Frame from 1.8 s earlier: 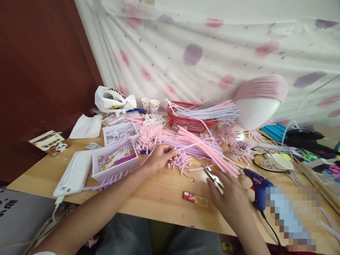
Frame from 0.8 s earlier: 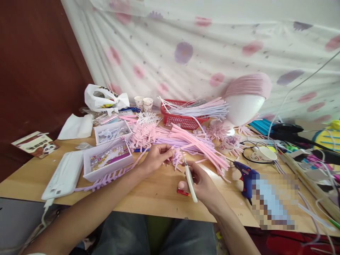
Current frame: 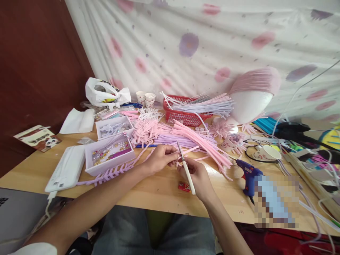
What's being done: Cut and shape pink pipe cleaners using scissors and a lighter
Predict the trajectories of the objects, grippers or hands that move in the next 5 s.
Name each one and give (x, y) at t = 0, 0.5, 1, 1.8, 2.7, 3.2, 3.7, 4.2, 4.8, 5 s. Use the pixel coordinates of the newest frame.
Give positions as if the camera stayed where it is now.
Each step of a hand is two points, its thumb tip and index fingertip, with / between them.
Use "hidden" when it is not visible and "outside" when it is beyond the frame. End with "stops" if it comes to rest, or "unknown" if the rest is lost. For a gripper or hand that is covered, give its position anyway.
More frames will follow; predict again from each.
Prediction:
white-handled scissors: (187, 171) (199, 175) (209, 174) stops
short pink pipe cleaner piece: (177, 153) (174, 147) (168, 147) (171, 145) (171, 145) (169, 143) (167, 142) (176, 151) (174, 148) (174, 148)
pink pipe cleaner strip: (201, 159) (201, 159) (194, 153) (184, 143) (177, 144) (177, 149) (177, 148) (181, 151) hidden hidden
left hand: (182, 155)/(180, 160) (179, 149)/(175, 155) (173, 146)/(173, 147) (176, 146)/(174, 146) (178, 146)/(176, 142) (173, 140)/(169, 137) (169, 142)/(170, 139) (178, 154)/(181, 154) (177, 151)/(178, 152) (176, 151)/(177, 151)
right hand: (178, 167)/(176, 167) (193, 174)/(192, 169) (201, 162)/(203, 161) (183, 141)/(182, 144) (174, 147)/(172, 146) (171, 151)/(170, 155) (177, 149)/(177, 153) (181, 155)/(180, 159) (216, 184)/(211, 172) (212, 182)/(208, 169)

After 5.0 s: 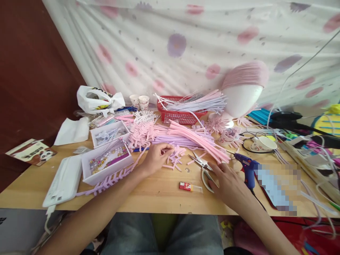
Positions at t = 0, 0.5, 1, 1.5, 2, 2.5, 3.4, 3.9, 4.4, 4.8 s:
white-handled scissors: (207, 172) (215, 171) (174, 167) (176, 164) (179, 167) (181, 170) (219, 174) (214, 170) stops
short pink pipe cleaner piece: (171, 148) (170, 147) (172, 151) (175, 152) (174, 153) (174, 154) (162, 140) (159, 134) stops
left hand: (173, 151)/(175, 152) (173, 148)/(173, 149) (175, 149)/(176, 152) (176, 152)/(178, 152) (175, 153)/(177, 160) (177, 155)/(180, 159) (167, 139)/(165, 144) (163, 133)/(163, 137) (163, 134)/(162, 135) (160, 134)/(161, 135)
right hand: (212, 178)/(207, 166) (214, 176)/(214, 161) (169, 168)/(174, 157) (172, 163)/(173, 157) (174, 164)/(173, 161) (176, 163)/(173, 160) (217, 162)/(203, 169) (216, 168)/(212, 163) (194, 171)/(193, 171) (175, 169)/(172, 173)

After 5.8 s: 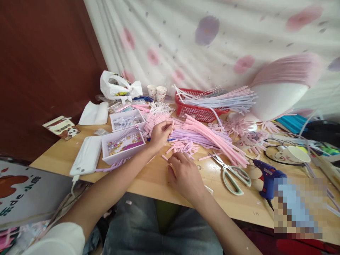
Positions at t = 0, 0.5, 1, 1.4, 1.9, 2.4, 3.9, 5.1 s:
red lighter: (208, 189) (208, 189) (208, 189) (208, 189) (208, 189) (208, 189) (199, 141) (197, 141)
short pink pipe cleaner piece: (173, 125) (171, 125) (171, 125) (172, 123) (174, 127) (177, 128) (180, 131) (185, 133)
left hand: (176, 127)/(176, 128) (176, 124)/(175, 126) (175, 123)/(174, 127) (176, 123)/(175, 127) (177, 127)/(177, 128) (179, 130)/(180, 130) (181, 132)/(180, 130) (185, 134)/(182, 132)
right hand: (168, 170)/(166, 169) (172, 151)/(168, 150) (165, 158)/(166, 161) (170, 159)/(168, 159) (187, 153)/(186, 155) (186, 150)/(186, 148) (199, 129)/(192, 136) (195, 134)/(192, 144)

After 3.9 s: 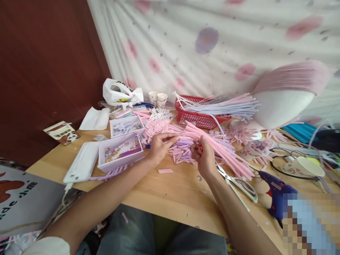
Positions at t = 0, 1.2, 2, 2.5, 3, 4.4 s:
red lighter: (199, 149) (199, 149) (210, 147) stops
short pink pipe cleaner piece: (179, 137) (184, 140) (187, 141) (187, 141) stops
left hand: (181, 139)/(179, 137) (184, 142)/(181, 139) (185, 142)/(183, 140) (184, 142)/(182, 141) (185, 144)/(183, 142) (186, 147)/(185, 140)
right hand: (199, 136)/(192, 143) (195, 142)/(192, 152) (195, 142)/(193, 142) (196, 141)/(193, 145) (195, 141)/(194, 147) (192, 142)/(193, 145)

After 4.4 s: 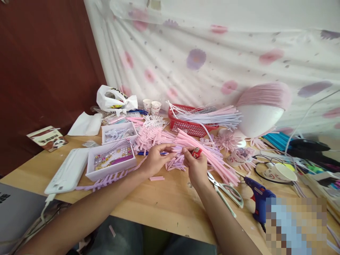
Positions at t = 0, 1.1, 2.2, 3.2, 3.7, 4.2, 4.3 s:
red lighter: (196, 153) (188, 158) (187, 160) (188, 159) (193, 158) (198, 156) (195, 157)
right hand: (183, 149)/(184, 152) (187, 149)/(183, 161) stops

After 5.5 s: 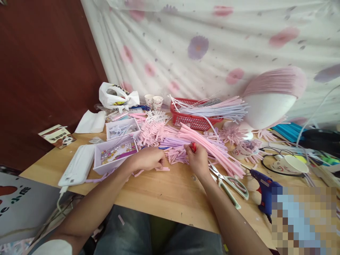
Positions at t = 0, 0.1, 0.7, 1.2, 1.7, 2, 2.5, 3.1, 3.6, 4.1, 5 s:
red lighter: (193, 147) (192, 147) (192, 148) (197, 148) (193, 148) (191, 150) (190, 151) (190, 152) (200, 148) (196, 150) (189, 154)
short lilac-pink pipe cleaner piece: hidden hidden (167, 155) (177, 145) (179, 140) (179, 140) (179, 141) (180, 142) (181, 143) (181, 143) (177, 147)
right hand: (185, 144)/(191, 154) (184, 144)/(190, 155) (186, 145)/(193, 155) (182, 145)/(181, 146) (195, 139)/(188, 145) (191, 142)/(187, 154) (189, 145)/(187, 155) (190, 145)/(187, 156) (193, 142)/(188, 147) unknown

